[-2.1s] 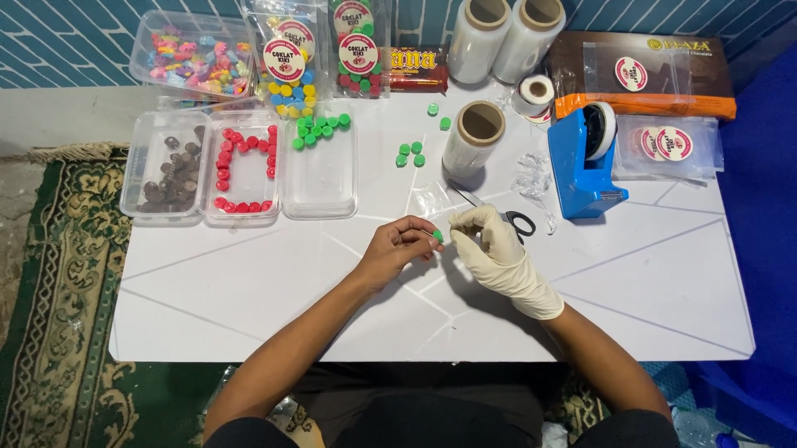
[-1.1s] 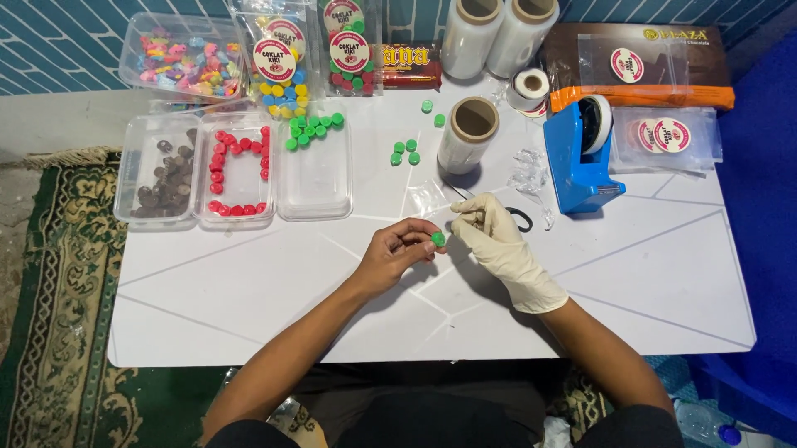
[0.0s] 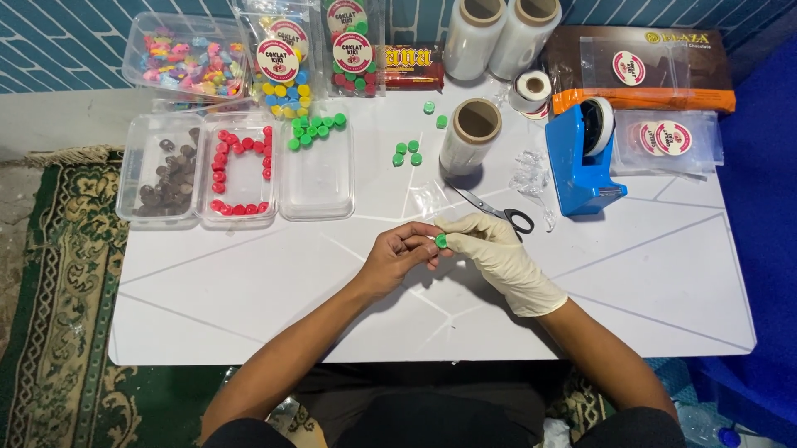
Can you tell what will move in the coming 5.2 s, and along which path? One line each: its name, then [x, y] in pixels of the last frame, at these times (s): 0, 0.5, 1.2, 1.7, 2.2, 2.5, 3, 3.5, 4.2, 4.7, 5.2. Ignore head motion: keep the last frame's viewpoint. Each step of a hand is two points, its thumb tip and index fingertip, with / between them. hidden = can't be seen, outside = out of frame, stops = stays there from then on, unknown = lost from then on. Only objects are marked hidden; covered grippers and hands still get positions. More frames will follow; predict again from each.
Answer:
round green candy: [441, 240] [443, 233] [442, 237] [443, 237] [433, 225] [393, 201] [393, 193] [398, 166] stops
small piece of clear plastic film: [427, 199] [427, 199] [427, 199] [427, 199] [427, 199] [427, 199] [427, 199] [432, 203] [429, 206] [445, 233] [455, 238]
left hand: [437, 247]/[443, 232] [435, 241]/[438, 225] [435, 241]/[437, 231] [437, 244]/[438, 232] [429, 233]/[428, 221] [389, 215]/[395, 211] [391, 221]/[391, 212] [420, 192]/[402, 208] [419, 194]/[420, 204] [435, 214]/[430, 227] [438, 214]/[437, 212]
right hand: [443, 239]/[443, 224] [444, 233]/[444, 216] [445, 236]/[445, 222] [446, 236]/[446, 223] [457, 225]/[454, 212] [470, 217]/[464, 206] [462, 223]/[457, 213] [457, 224]/[452, 213] [476, 208]/[471, 199] [469, 218]/[455, 212] [468, 214]/[466, 211]

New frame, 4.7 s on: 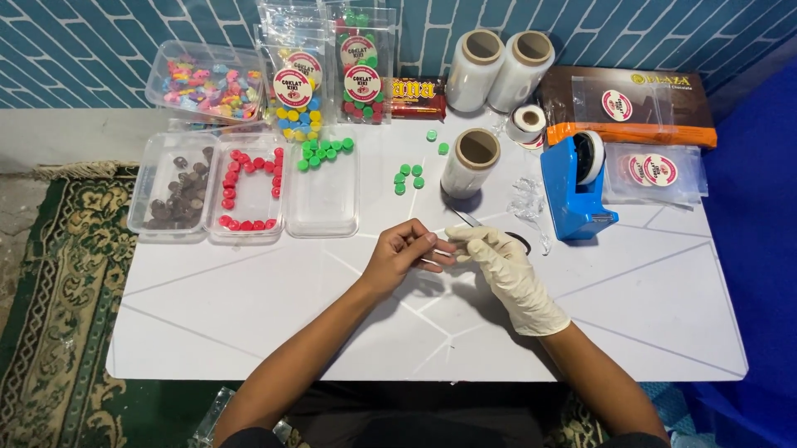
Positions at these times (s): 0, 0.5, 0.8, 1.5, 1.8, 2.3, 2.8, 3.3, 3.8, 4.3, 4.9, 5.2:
round green candy: hidden hidden hidden hidden hidden hidden hidden hidden hidden hidden [393, 192] [448, 255]
small piece of clear plastic film: [446, 253] [454, 258] [455, 261] [460, 252] [446, 258] [452, 262] [462, 267] [461, 267] [462, 268] [458, 267] [455, 269] [451, 268]
left hand: [436, 234]/[431, 247] [439, 234]/[437, 232] [446, 243]/[449, 240] [447, 252]/[452, 250] [442, 241]/[445, 240] [436, 241]/[439, 240] [395, 217]/[400, 210] [249, 172]/[256, 164] [313, 163]/[310, 156] [315, 162]/[313, 157] [394, 204]/[385, 176] [445, 260]/[449, 243]
right hand: [468, 238]/[454, 233] [466, 235]/[465, 233] [468, 235]/[466, 232] [503, 226]/[461, 218] [463, 244]/[440, 236] [458, 237]/[448, 236] [465, 232]/[456, 232] [464, 234]/[456, 233] [461, 239]/[454, 237] [460, 242]/[452, 239] [458, 238]/[452, 239] [456, 237]/[447, 242]

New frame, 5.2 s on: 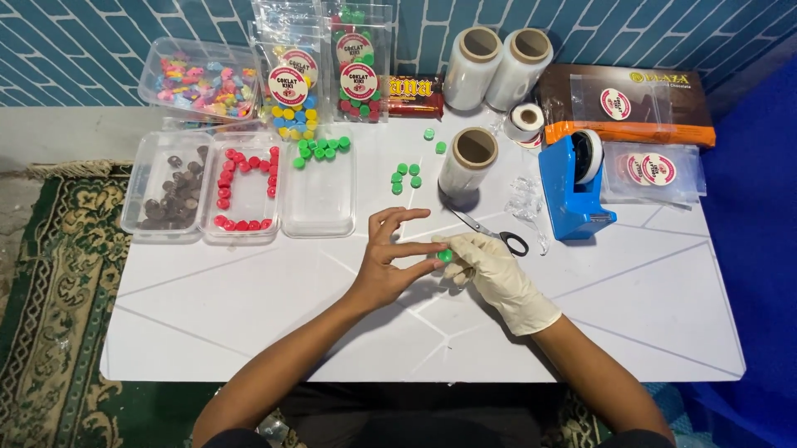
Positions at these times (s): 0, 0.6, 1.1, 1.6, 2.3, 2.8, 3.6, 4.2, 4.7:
small piece of clear plastic film: [448, 269] [449, 271] [447, 269] [441, 268] [439, 256] stops
left hand: [441, 261]/[445, 243] [444, 268]/[447, 251] [443, 263]/[444, 245] [433, 247]/[436, 238] [446, 268]/[451, 261] [439, 264]/[435, 247] [433, 256]/[429, 238] [433, 256]/[434, 251] [429, 263]/[434, 258]
right hand: [453, 237]/[444, 242] [454, 237]/[441, 241] [443, 252]/[440, 233] [439, 263]/[443, 224] [438, 254]/[444, 210] [439, 247]/[442, 216] [436, 255]/[435, 223] stops

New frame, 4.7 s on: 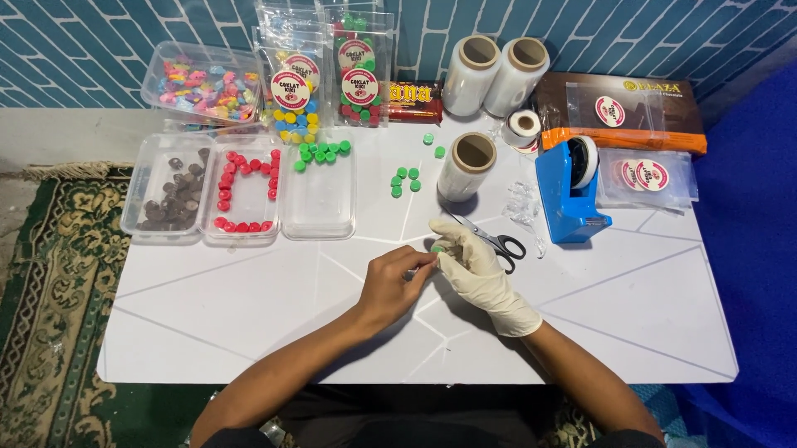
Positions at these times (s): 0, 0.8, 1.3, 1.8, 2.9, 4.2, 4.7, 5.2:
left hand: [430, 265]/[435, 260] [439, 263]/[434, 236] [424, 252]/[427, 241] [429, 259]/[431, 255] [424, 255]/[423, 245] [426, 262]/[432, 255] [418, 267]/[429, 271] [424, 258]/[426, 273]
right hand: [438, 253]/[435, 222] [438, 246]/[443, 216] [431, 247]/[439, 218] [436, 250]/[442, 226] [457, 248]/[457, 223] [434, 264]/[436, 245] [435, 269]/[425, 255] [438, 261]/[433, 242]

